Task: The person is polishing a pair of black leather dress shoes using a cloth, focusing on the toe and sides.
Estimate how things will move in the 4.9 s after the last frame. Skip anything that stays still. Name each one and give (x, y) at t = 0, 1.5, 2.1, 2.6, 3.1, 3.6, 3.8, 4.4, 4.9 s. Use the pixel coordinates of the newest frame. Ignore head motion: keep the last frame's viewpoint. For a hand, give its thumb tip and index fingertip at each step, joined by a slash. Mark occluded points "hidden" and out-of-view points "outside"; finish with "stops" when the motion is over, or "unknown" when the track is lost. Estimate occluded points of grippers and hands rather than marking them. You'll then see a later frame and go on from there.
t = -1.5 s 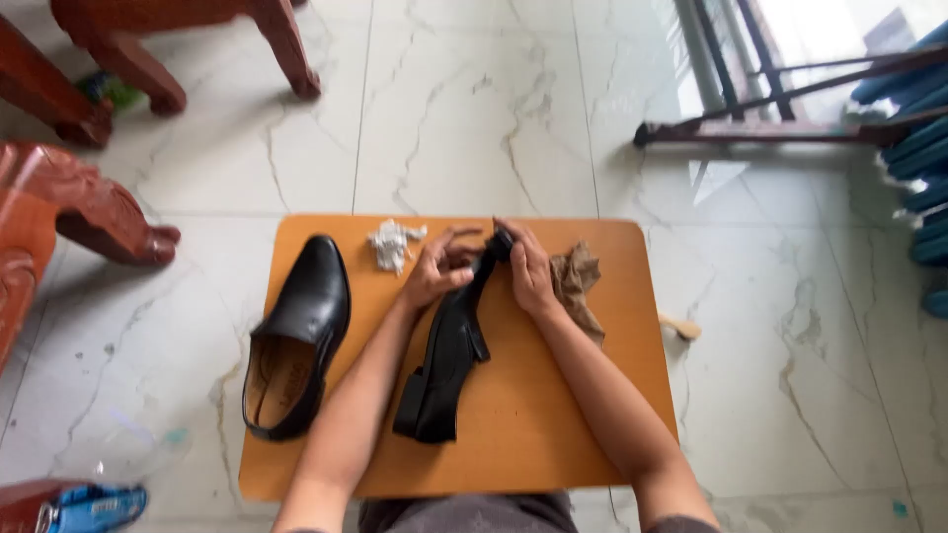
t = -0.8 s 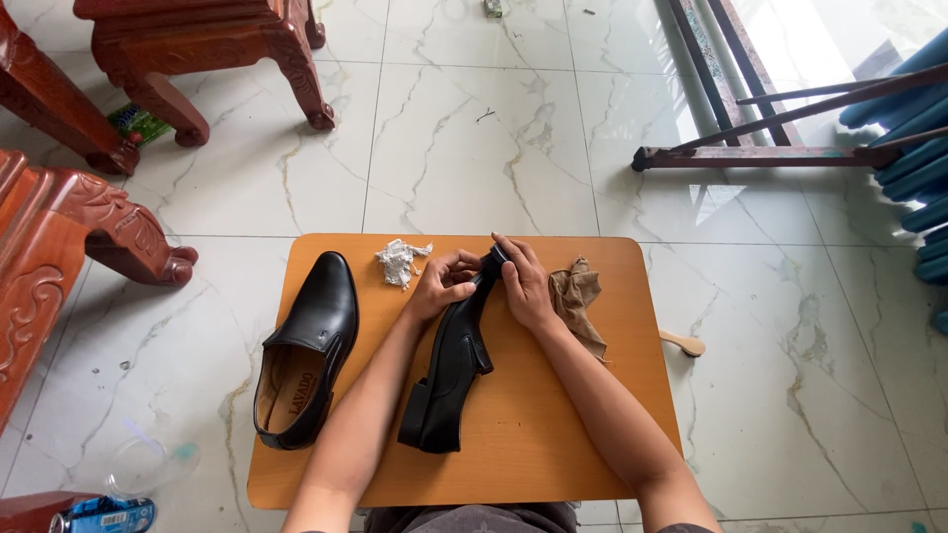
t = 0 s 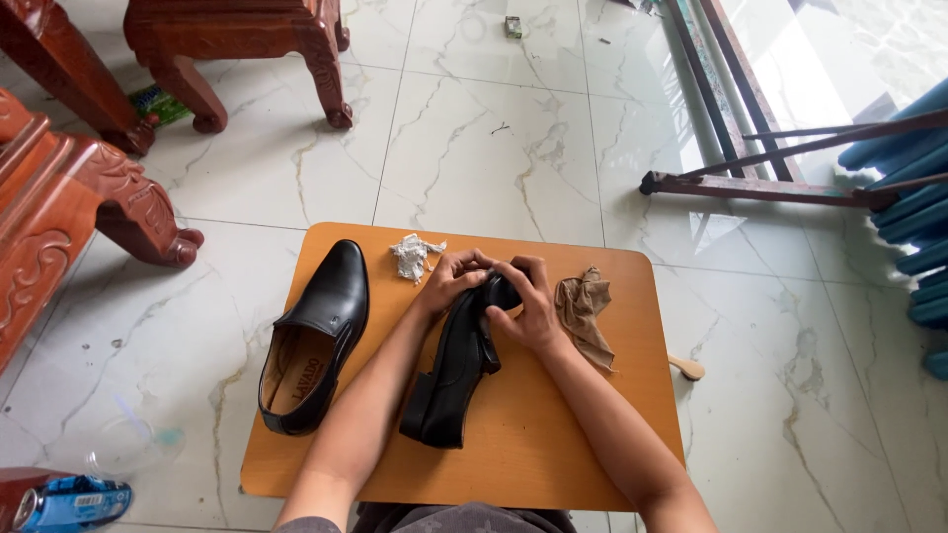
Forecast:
black leather dress shoe: (459, 363) (456, 340) (443, 350) (450, 347) (444, 348) stops
black oval shoe polish sponge: (504, 290) (511, 269) (479, 310) (501, 271) (486, 290) (498, 283) (487, 295) (506, 272) (481, 297)
right hand: (484, 306)/(496, 259) (500, 281)/(516, 251) (467, 331)/(471, 289) (493, 283)/(501, 249) (470, 308)/(484, 268) (484, 299)/(500, 278) (476, 311)/(493, 290) (492, 287)/(512, 271) (466, 317)/(489, 290)

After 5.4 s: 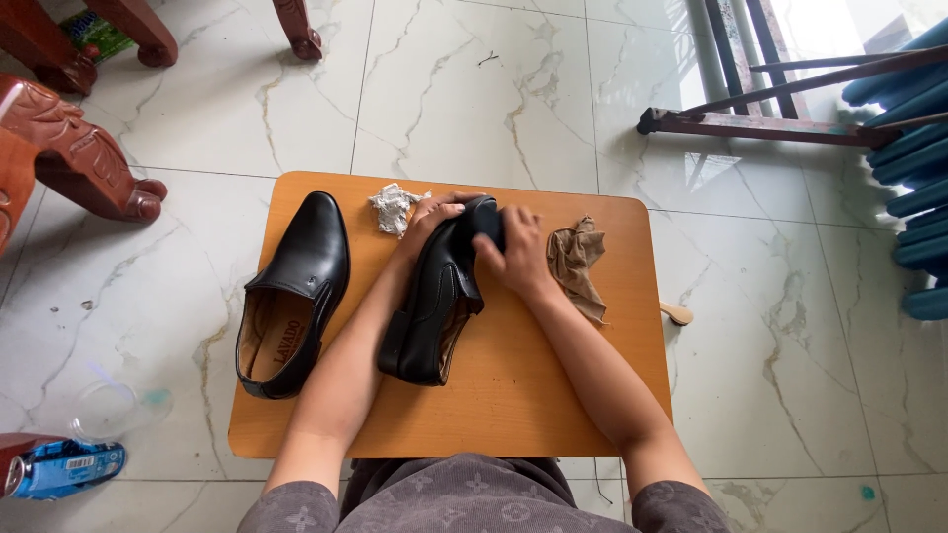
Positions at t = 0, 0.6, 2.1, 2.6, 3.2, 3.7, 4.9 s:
black oval shoe polish sponge: (487, 225) (477, 242) (498, 215) (480, 242) (492, 223) (482, 234) (495, 216)
right hand: (473, 238)/(493, 224) (467, 262)/(488, 245) (484, 228)/(504, 222) (467, 265)/(489, 243) (480, 240)/(497, 229) (469, 253)/(489, 236) (484, 234)/(501, 227)

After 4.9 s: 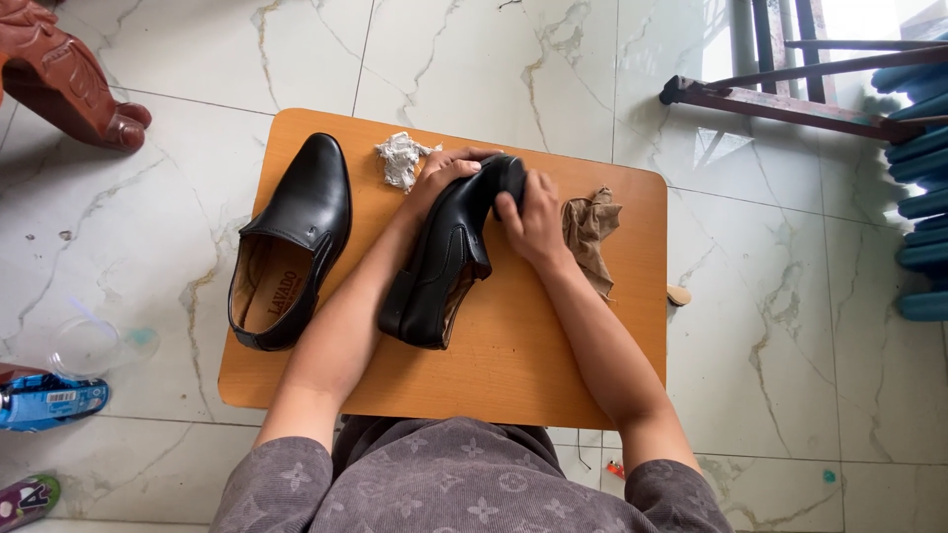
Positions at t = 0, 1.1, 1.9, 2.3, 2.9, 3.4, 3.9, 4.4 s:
black leather dress shoe: (441, 256) (442, 259) (446, 261) (469, 241) (476, 207) (473, 230) stops
black oval shoe polish sponge: (510, 181) (496, 205) (530, 186) (543, 176) (536, 176) (532, 186) (535, 177) (528, 192)
left hand: (479, 164)/(500, 154) (480, 167)/(501, 155) (475, 201)/(508, 161) (478, 177)/(489, 133) (477, 155)/(473, 122) (498, 176)/(494, 137) (492, 172)/(489, 141) (490, 168)/(485, 144)
right hand: (496, 199)/(514, 193) (481, 225)/(502, 216) (507, 192)/(524, 196) (521, 180)/(532, 185) (544, 184)/(535, 151) (532, 198)/(530, 160) (532, 192)/(531, 157) (523, 207)/(523, 183)

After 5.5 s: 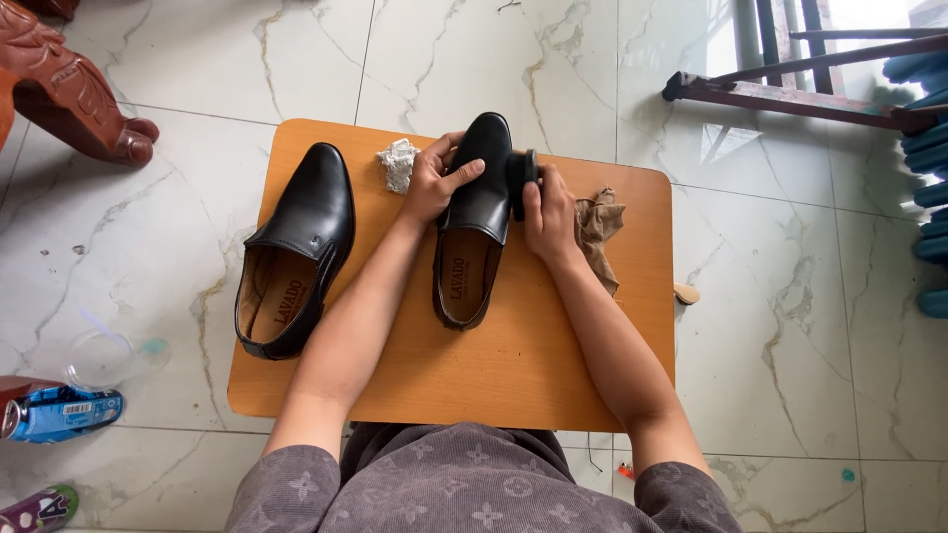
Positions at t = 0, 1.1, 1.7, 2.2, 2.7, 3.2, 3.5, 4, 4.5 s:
black leather dress shoe: (474, 218) (470, 212) (491, 235) (498, 232) (485, 252) (485, 248) (489, 244) (491, 213) (488, 225)
black oval shoe polish sponge: (523, 181) (525, 179) (550, 191) stops
brown cloth: (598, 232) (598, 232) (581, 250) (551, 199) (494, 197) (483, 177) (552, 155) (598, 173) (497, 188)
left hand: (483, 159)/(478, 137) (473, 156)/(474, 132) (513, 171)/(508, 158) (497, 162)/(517, 148) (496, 143)/(514, 163) (488, 158)/(506, 173) (495, 169)/(535, 144) (470, 157)/(503, 134) (467, 154)/(497, 130)
right hand: (530, 187)/(526, 175) (507, 188)/(542, 182) (561, 234)/(583, 201) (572, 217)/(571, 195) (493, 211)/(505, 212) (489, 187)/(503, 200) (594, 95)/(595, 129) (666, 109)/(645, 136) (499, 202)/(498, 182)

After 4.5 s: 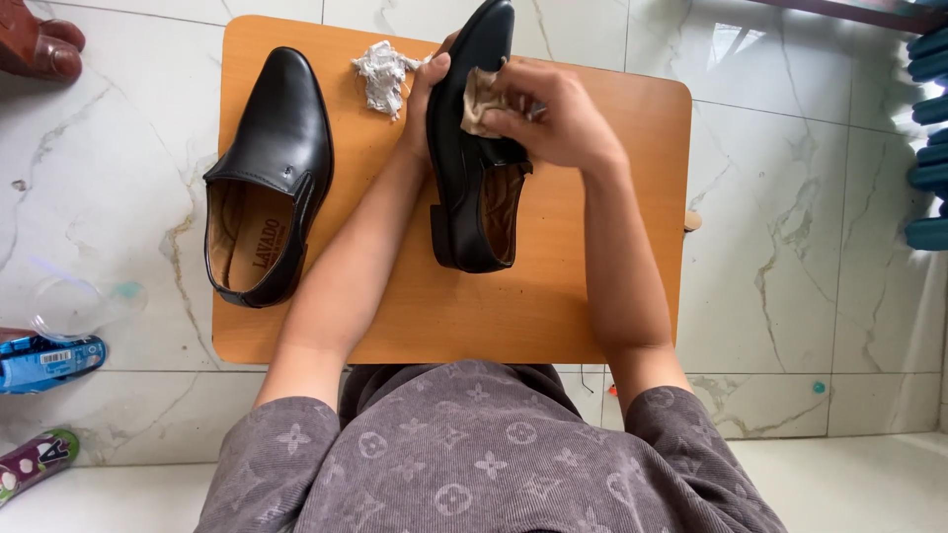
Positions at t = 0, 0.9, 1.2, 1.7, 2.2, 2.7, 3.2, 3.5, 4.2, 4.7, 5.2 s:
black leather dress shoe: (474, 151) (462, 166) (461, 169) (458, 168) (446, 178) (439, 170) (432, 167) (440, 150) (451, 159) (444, 144) (449, 148)
brown cloth: (484, 102) (439, 144) (459, 117) (420, 188) (472, 86) (437, 119) (474, 57) (485, 56) (496, 56) (483, 99) (469, 88)
left hand: (447, 61)/(484, 28) (455, 68)/(460, 90) (460, 70)/(492, 43) (469, 82)/(509, 59) (452, 89)/(470, 105) (436, 65)/(443, 87) (429, 64)/(443, 77) (425, 59)/(446, 66) (437, 108)/(449, 81) (433, 79)/(446, 50) (452, 82)/(452, 62)
right hand: (487, 122)/(485, 96) (453, 159)/(450, 142) (474, 135)/(472, 121) (437, 190)/(436, 183) (469, 105)/(486, 108) (433, 127)/(457, 136) (475, 73)/(487, 92) (484, 73)/(504, 80) (492, 63)/(506, 52) (486, 110)/(496, 101) (469, 100)/(486, 106)

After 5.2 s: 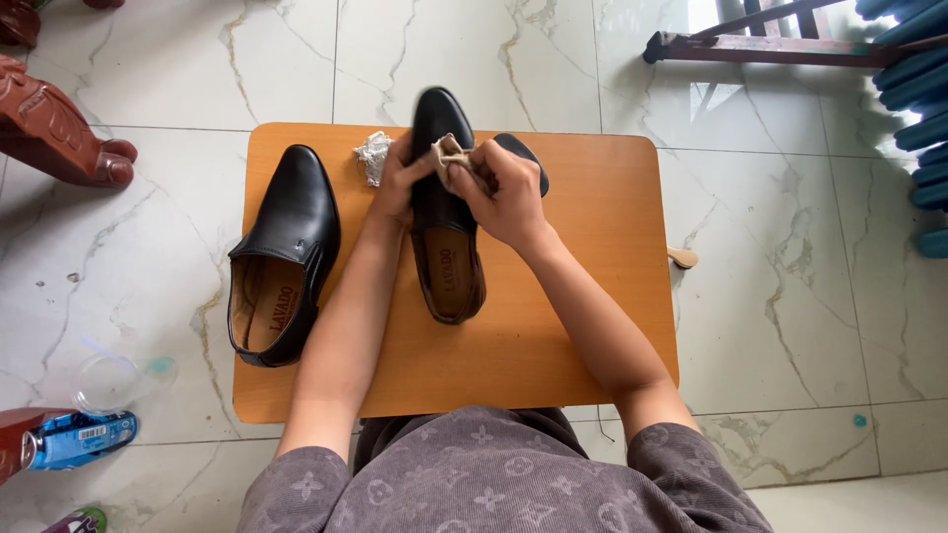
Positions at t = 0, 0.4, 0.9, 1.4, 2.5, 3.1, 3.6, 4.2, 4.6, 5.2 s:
black leather dress shoe: (444, 207) (427, 186) (420, 199) (440, 205) (438, 186) (432, 195) (434, 203) (437, 203) (446, 184) (448, 156)
brown cloth: (450, 157) (421, 204) (400, 231) (437, 187) (369, 294) (354, 319) (346, 315) (340, 346) (371, 262) (447, 209)
left hand: (442, 153)/(441, 137) (386, 130)/(398, 140) (393, 130)/(416, 150) (432, 146)/(425, 96) (435, 137)/(427, 95) (430, 134)/(439, 125) (434, 135)/(440, 125) (435, 135)/(439, 123) (428, 150)/(438, 103) (390, 149)/(435, 145)
right hand: (453, 166)/(469, 169) (415, 212)/(429, 204) (392, 244)/(423, 245) (434, 193)/(449, 197) (373, 295)/(379, 293) (362, 323)/(381, 320) (354, 327)/(368, 326) (369, 351)/(351, 352) (385, 286)/(375, 274) (451, 202)/(458, 178)

